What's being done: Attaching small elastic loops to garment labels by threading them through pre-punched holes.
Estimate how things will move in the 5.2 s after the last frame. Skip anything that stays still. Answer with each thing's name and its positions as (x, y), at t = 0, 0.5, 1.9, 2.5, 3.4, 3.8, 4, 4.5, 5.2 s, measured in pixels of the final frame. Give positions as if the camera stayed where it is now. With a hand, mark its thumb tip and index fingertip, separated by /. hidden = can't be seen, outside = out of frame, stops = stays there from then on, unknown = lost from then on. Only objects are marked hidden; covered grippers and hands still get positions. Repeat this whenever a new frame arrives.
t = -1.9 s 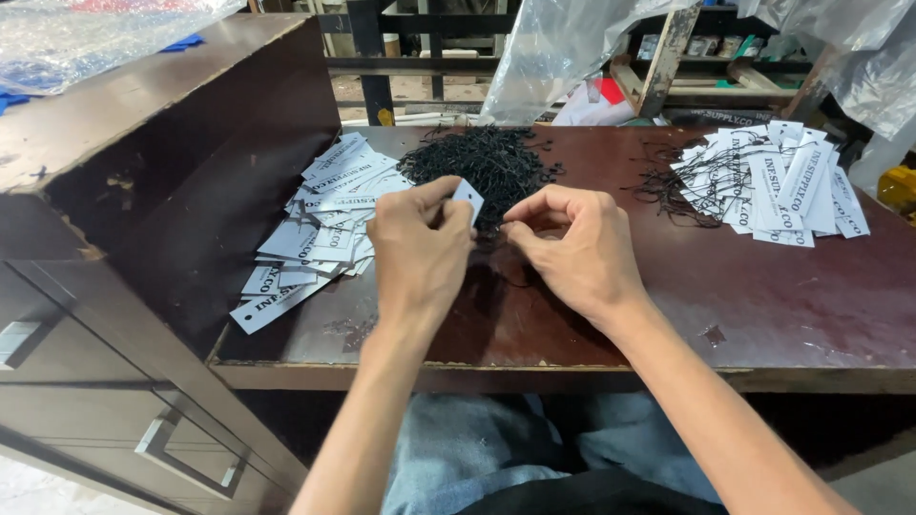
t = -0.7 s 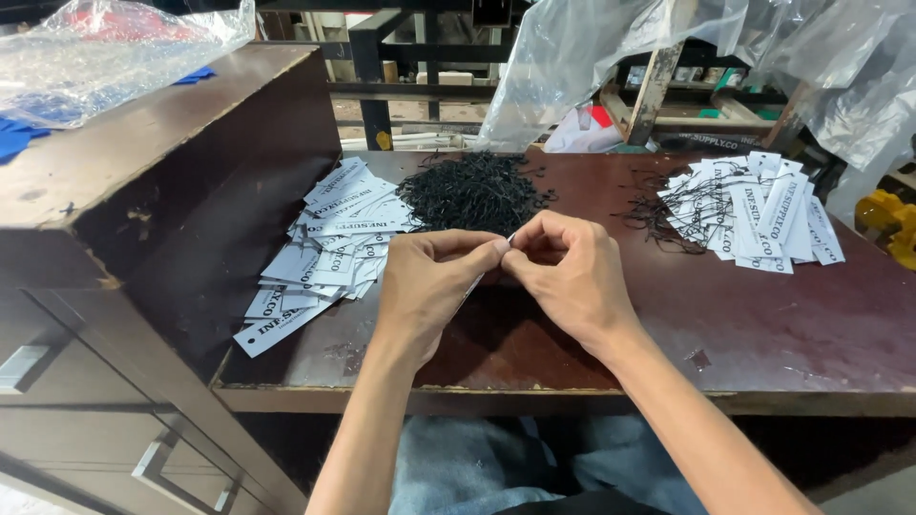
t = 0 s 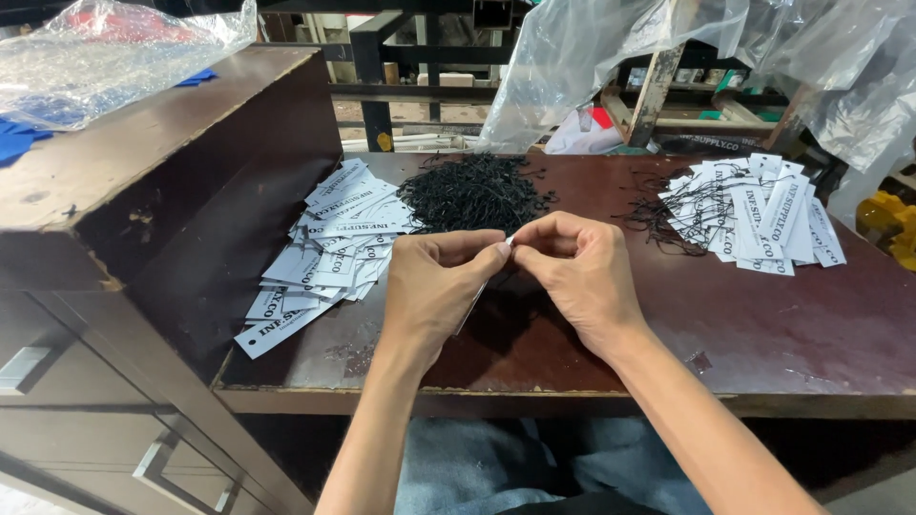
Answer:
white printed garment label: (481, 283) (480, 295) (492, 294) (510, 284) (500, 237) (526, 220) (561, 209) (686, 172) (775, 202)
thin black elastic loop: (511, 259) (508, 262) (500, 271) (478, 249) (456, 214) (442, 202) (465, 192) (646, 168) (765, 192)
left hand: (507, 249)/(508, 236) (507, 242)/(507, 233) (494, 248)/(501, 240) (481, 253)/(483, 254) (453, 229)/(462, 228) (387, 207)/(394, 210) (363, 214)/(372, 211) (397, 218)/(404, 227) (402, 248)/(412, 248)
right hand: (509, 251)/(509, 242) (507, 241)/(503, 233) (496, 249)/(491, 236) (477, 259)/(480, 244) (494, 257)/(506, 240) (526, 242)/(530, 229) (563, 230)/(569, 217) (689, 196)/(706, 179) (756, 203)/(768, 217)

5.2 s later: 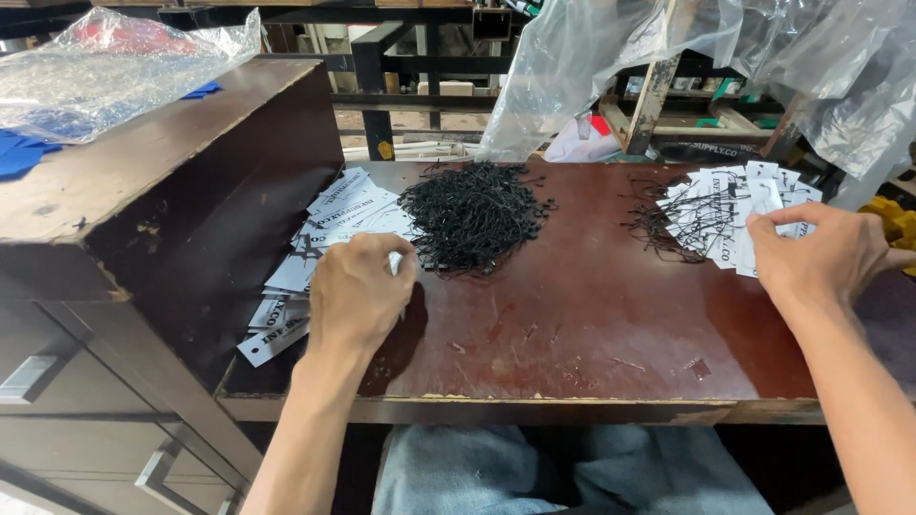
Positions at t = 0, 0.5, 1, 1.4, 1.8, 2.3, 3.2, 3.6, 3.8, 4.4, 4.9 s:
thin black elastic loop: hidden hidden (484, 255) (492, 252) (495, 231) (491, 237) (509, 257) (505, 263) (509, 262) (514, 270) (515, 270)
left hand: (403, 258)/(413, 258) (430, 265)/(428, 263) (468, 247)/(470, 255) (499, 257)/(499, 255) (494, 214)/(505, 238) (450, 203)/(446, 207) (492, 231)/(491, 223) (491, 253)/(499, 241) (483, 247)/(486, 224) (369, 249)/(359, 227) (355, 239)/(358, 232)
right hand: (752, 212)/(764, 225) (542, 220)/(537, 225) (485, 239)/(481, 266) (488, 231)/(480, 239) (484, 236)/(482, 245) (509, 260)/(508, 271) (512, 239)/(511, 237) (493, 243)/(494, 239) (509, 241)/(505, 241) (509, 249)/(508, 240) (507, 248)/(507, 238)

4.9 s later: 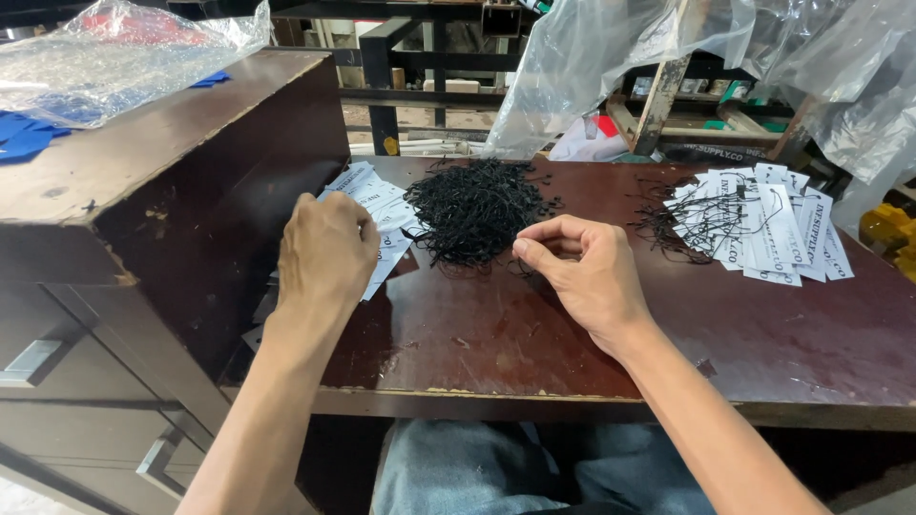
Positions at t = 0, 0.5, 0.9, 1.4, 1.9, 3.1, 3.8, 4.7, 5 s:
white printed garment label: (358, 226) (460, 235) (482, 247) (483, 246) (497, 250) (490, 282) (492, 252) (499, 243) (500, 242)
thin black elastic loop: (522, 266) (518, 265) (515, 264) (514, 265) (519, 261) (521, 256) (487, 214) (444, 208) (425, 209)
left hand: (362, 232)/(365, 225) (454, 251)/(456, 250) (480, 257)/(495, 249) (490, 247)/(501, 238) (500, 251)/(508, 248) (502, 246)/(510, 241) (480, 206)/(482, 201) (381, 207)/(382, 201) (354, 211)/(358, 204)
right hand: (515, 244)/(515, 234) (511, 251)/(509, 238) (506, 253)/(503, 239) (508, 251)/(511, 236) (513, 247)/(516, 229) (511, 245)/(512, 231) (497, 262)/(496, 262) (506, 264)/(502, 268) (510, 263)/(503, 266)

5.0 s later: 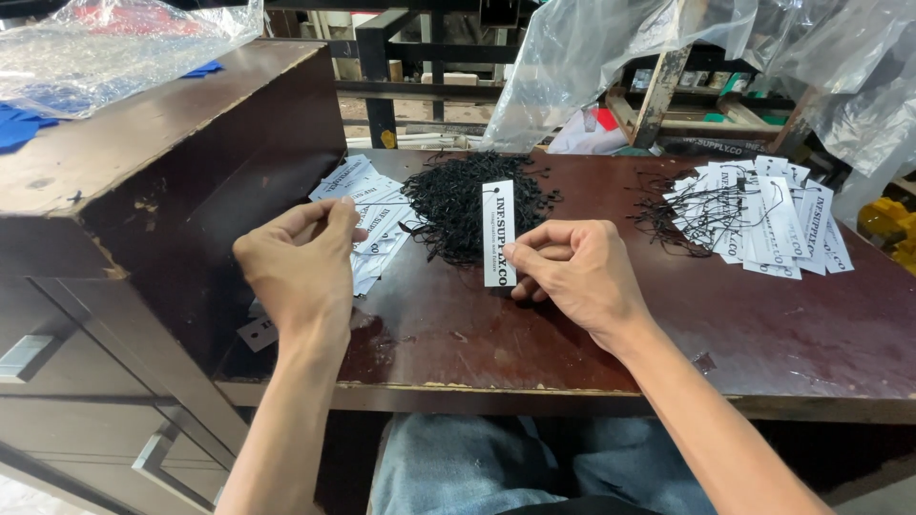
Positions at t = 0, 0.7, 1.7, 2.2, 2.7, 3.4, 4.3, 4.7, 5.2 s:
white printed garment label: (498, 235) (511, 224) (739, 218) (732, 222) stops
thin black elastic loop: (422, 202) (422, 197) (716, 194) hidden hidden hidden hidden hidden hidden
thin black elastic loop: hidden hidden hidden hidden (502, 239) (502, 233) (479, 226) (478, 218) (499, 247)
left hand: (350, 204)/(354, 197) (331, 221)/(327, 212) (373, 224)/(377, 241) (432, 235)/(441, 240) (487, 244)/(494, 238) (480, 219)/(490, 215) (433, 204)/(412, 183) (411, 193)/(394, 185) (497, 231)/(498, 221)
right hand: (508, 256)/(502, 259) (521, 245)/(515, 247) (739, 219)/(746, 237) (732, 197)/(744, 209) (511, 251)/(503, 239) (519, 231)/(514, 227) (529, 244)/(529, 240) (552, 242)/(547, 235) (494, 251)/(501, 239)

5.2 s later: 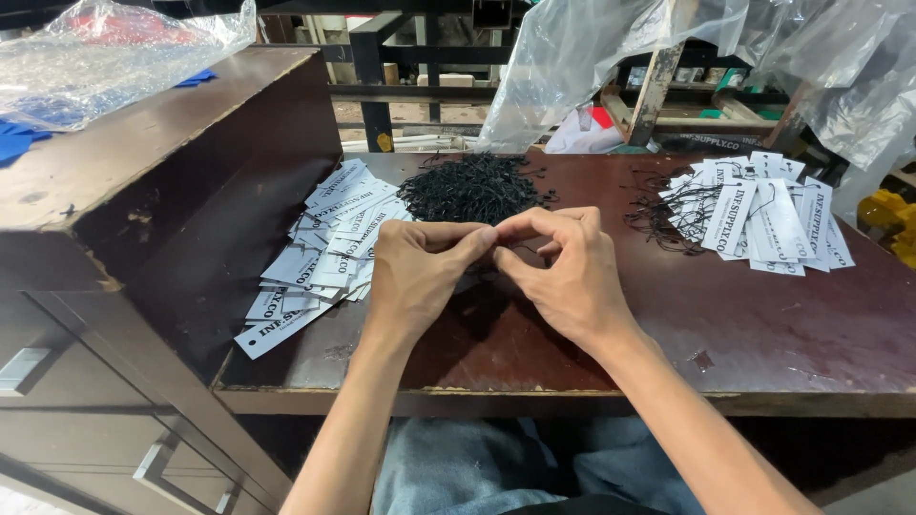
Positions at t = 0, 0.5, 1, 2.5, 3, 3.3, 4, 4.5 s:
thin black elastic loop: (494, 249) (500, 250) (494, 261) (493, 265) (491, 259) (510, 242) (524, 240) (523, 241)
left hand: (491, 233)/(492, 223) (492, 231)/(499, 226) (374, 212)/(364, 203) (328, 190)/(343, 190) (401, 175)/(393, 182) (480, 184)/(489, 179) (521, 207)/(523, 202) (498, 203)/(515, 206)
right hand: (489, 252)/(495, 241) (492, 245)/(503, 241) (499, 250)/(504, 249) (493, 252)/(501, 247) (486, 235)/(494, 229) (503, 217)/(506, 214) (521, 220)/(519, 217) (516, 219)/(517, 217)

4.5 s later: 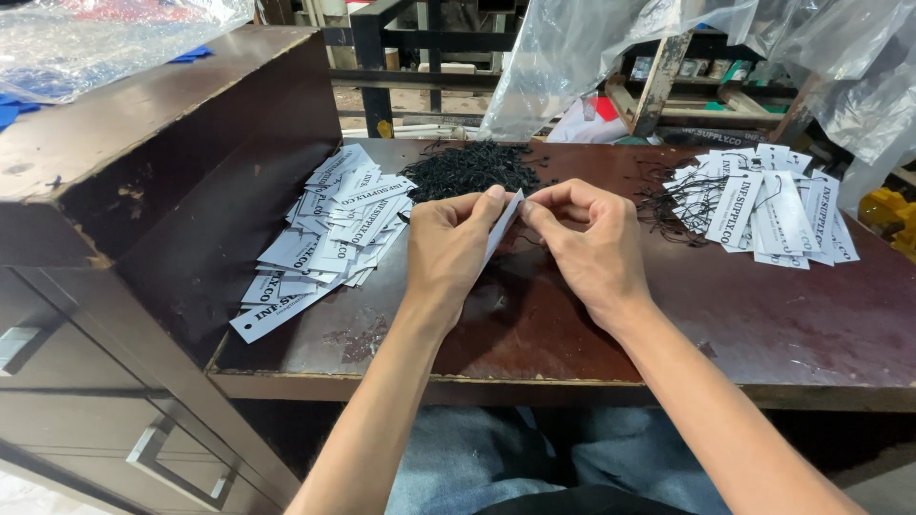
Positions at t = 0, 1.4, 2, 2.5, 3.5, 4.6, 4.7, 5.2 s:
white printed garment label: (501, 229) (509, 255) (492, 226) (507, 212) (565, 191) (757, 193) (755, 195) hidden
thin black elastic loop: (527, 229) (514, 219) (470, 184) (469, 174) (492, 168) (724, 174) (723, 176) hidden
left hand: (502, 189)/(518, 193) (510, 207)/(506, 197) (466, 188)/(457, 177) (443, 180)/(433, 173) (416, 195)/(413, 188) (489, 215)/(495, 224) (489, 215)/(493, 226) (489, 207)/(490, 216)
right hand: (520, 206)/(521, 204) (512, 220)/(501, 203) (502, 233)/(499, 221) (523, 223)/(518, 217) (586, 210)/(581, 202) (773, 197)/(780, 189) (763, 193)/(780, 199) (685, 192)/(686, 198)

